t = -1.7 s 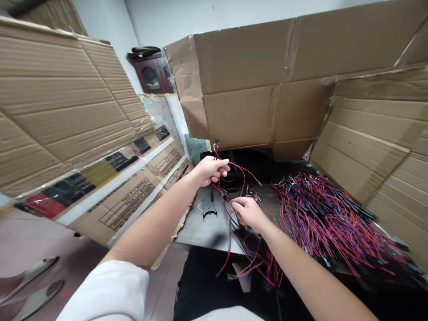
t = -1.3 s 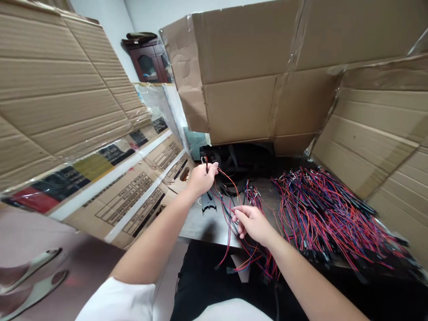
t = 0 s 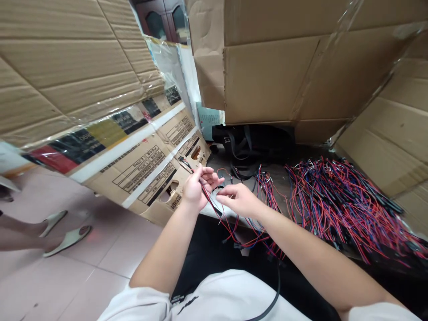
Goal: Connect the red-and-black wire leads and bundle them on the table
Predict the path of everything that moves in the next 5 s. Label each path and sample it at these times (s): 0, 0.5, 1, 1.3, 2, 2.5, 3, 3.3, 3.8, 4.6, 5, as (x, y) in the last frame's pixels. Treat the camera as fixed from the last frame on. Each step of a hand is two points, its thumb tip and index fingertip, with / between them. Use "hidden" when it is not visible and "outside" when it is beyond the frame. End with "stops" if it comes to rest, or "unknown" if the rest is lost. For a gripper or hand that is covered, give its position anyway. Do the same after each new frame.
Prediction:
red-and-black wire harness with orange lead: (217, 212) (221, 219) (211, 200) (209, 192) (220, 214) (222, 227) (237, 251) (250, 243) (260, 239) (273, 240) (293, 238)
left hand: (200, 166)/(210, 171) (206, 168)/(217, 175) (171, 156)/(177, 161) (165, 152)/(169, 157) (205, 161)/(211, 169) (229, 168)/(228, 168) (275, 204)/(279, 202) (269, 190)/(270, 190) (272, 195)/(277, 195) (269, 188)/(271, 191) (279, 189)/(282, 193)
right hand: (217, 198)/(217, 200) (224, 188)/(226, 191) (254, 180)/(254, 181) (258, 191)/(255, 187) (236, 257)/(229, 237) (238, 244)/(234, 245) (274, 181)/(269, 169) (271, 189)/(267, 178) (278, 194)/(282, 179) (282, 189)/(281, 179) (287, 187)/(285, 178)

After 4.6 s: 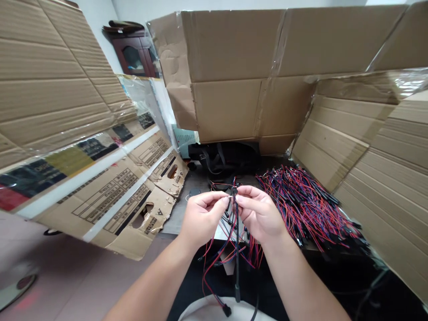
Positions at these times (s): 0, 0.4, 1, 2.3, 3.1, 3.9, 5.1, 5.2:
red-and-black wire harness with orange lead: (234, 245) (251, 240) (264, 246) (267, 253) (266, 256) (268, 258) (240, 182) (242, 188)
left hand: (230, 199)/(233, 202) (238, 199)/(241, 202) (238, 202)/(241, 202) (234, 204)/(236, 207) (230, 208)/(233, 212) (228, 209)/(229, 214) (253, 209)/(253, 200) (252, 208)/(252, 203)
right hand: (237, 198)/(239, 190) (242, 197)/(243, 189) (238, 197)/(237, 187) (234, 202)/(229, 195) (231, 205)/(229, 197) (231, 203)/(231, 196) (261, 103)/(261, 106) (260, 108)/(261, 109)

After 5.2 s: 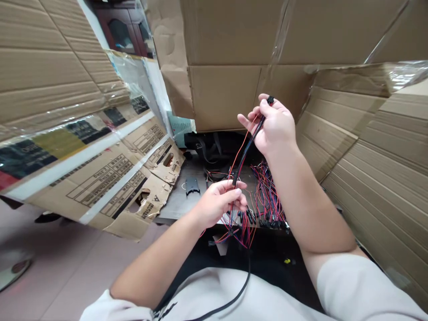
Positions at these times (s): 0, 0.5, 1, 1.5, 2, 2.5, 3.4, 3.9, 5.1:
red-and-black wire harness with orange lead: (237, 173) (241, 175) (241, 177) (292, 168) (268, 188) hidden hidden hidden hidden
red-and-black wire harness with orange lead: hidden hidden hidden (212, 198) (212, 198) (212, 198) (208, 206) (203, 199) (209, 229)
left hand: (245, 191)/(246, 187) (244, 192)/(245, 192) (234, 193)/(241, 201) (275, 249)/(275, 237) (256, 239)/(258, 239) (231, 214)/(234, 216) (203, 186)/(204, 190) (207, 179)/(208, 173) (204, 189)/(204, 187)
right hand: (258, 94)/(259, 95) (252, 112)/(256, 112) (264, 113)/(271, 116) (266, 142)/(272, 140) (253, 159)/(257, 160) (249, 158)/(249, 159) (209, 192)/(205, 192) (206, 201)/(204, 201) (235, 237)/(231, 240)

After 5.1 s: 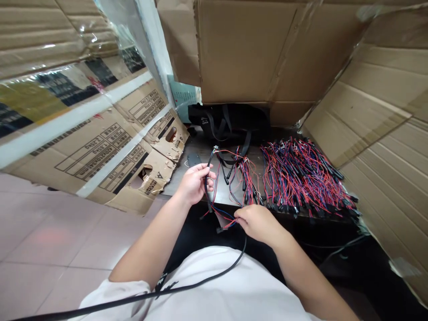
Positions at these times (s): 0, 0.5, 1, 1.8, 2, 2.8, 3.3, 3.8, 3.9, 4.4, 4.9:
red-and-black wire harness with orange lead: (214, 209) (214, 206) (217, 213) (215, 220) (212, 215) (204, 172) (207, 188) (204, 175) (202, 167) (201, 167) (202, 161)
left hand: (210, 168)/(210, 166) (201, 165)/(202, 163) (202, 170)/(203, 167) (206, 173)/(206, 171) (203, 170)/(203, 167) (202, 114)/(203, 108) (209, 142)/(210, 137) (202, 113)/(204, 107) (195, 97)/(199, 88) (181, 92)/(186, 81) (175, 98)/(183, 95)
right hand: (240, 218)/(236, 220) (256, 200)/(258, 197) (240, 228)/(243, 230) (237, 239)/(239, 235) (234, 247)/(236, 246) (237, 189)/(231, 180) (231, 196)/(228, 193) (237, 176)/(235, 171) (238, 175)/(234, 170) (235, 189)/(228, 189) (229, 215)/(226, 207)

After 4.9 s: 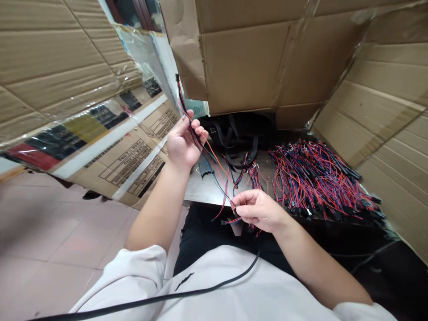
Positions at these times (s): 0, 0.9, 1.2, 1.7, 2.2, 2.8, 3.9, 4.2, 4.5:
red-and-black wire harness with orange lead: (210, 166) (212, 174) (206, 177) (204, 182) (200, 182) (206, 216) (207, 226) stops
left hand: (186, 116)/(192, 113) (238, 203)/(243, 188) (244, 205)/(245, 202) (242, 194)/(240, 194) (241, 193)/(240, 193) (241, 197)/(250, 190) (244, 200)/(253, 191) stops
right hand: (236, 212)/(234, 207) (237, 204)/(239, 201) (239, 197)/(242, 197) (245, 196)/(240, 196) (246, 209)/(245, 212) (253, 213)/(247, 208) (254, 213)/(252, 215) (253, 212)/(252, 212) (256, 211)/(254, 209)

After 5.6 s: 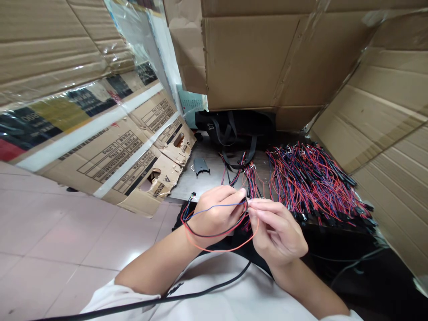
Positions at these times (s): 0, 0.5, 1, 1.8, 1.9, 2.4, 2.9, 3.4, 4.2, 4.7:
red-and-black wire harness with orange lead: (202, 235) (202, 234) (204, 213) (217, 170) (217, 169) (223, 166) (226, 179) (227, 176) (227, 182) (226, 183)
left hand: (245, 201)/(249, 195) (244, 200)/(249, 194) (244, 200)/(244, 205) (247, 204)/(238, 209) (246, 202)/(238, 207) (239, 189)/(240, 192) (228, 187)/(231, 194) (225, 190)/(235, 184) (226, 188)/(235, 182) (228, 186)/(236, 185)
right hand: (253, 213)/(253, 213) (251, 210)/(251, 209) (246, 206)/(245, 198) (238, 181)/(238, 190) (239, 180)/(240, 187) (241, 176)/(238, 179) (243, 180)/(234, 179) (242, 181)/(233, 185) (239, 181)/(231, 186) (236, 181)/(228, 189)

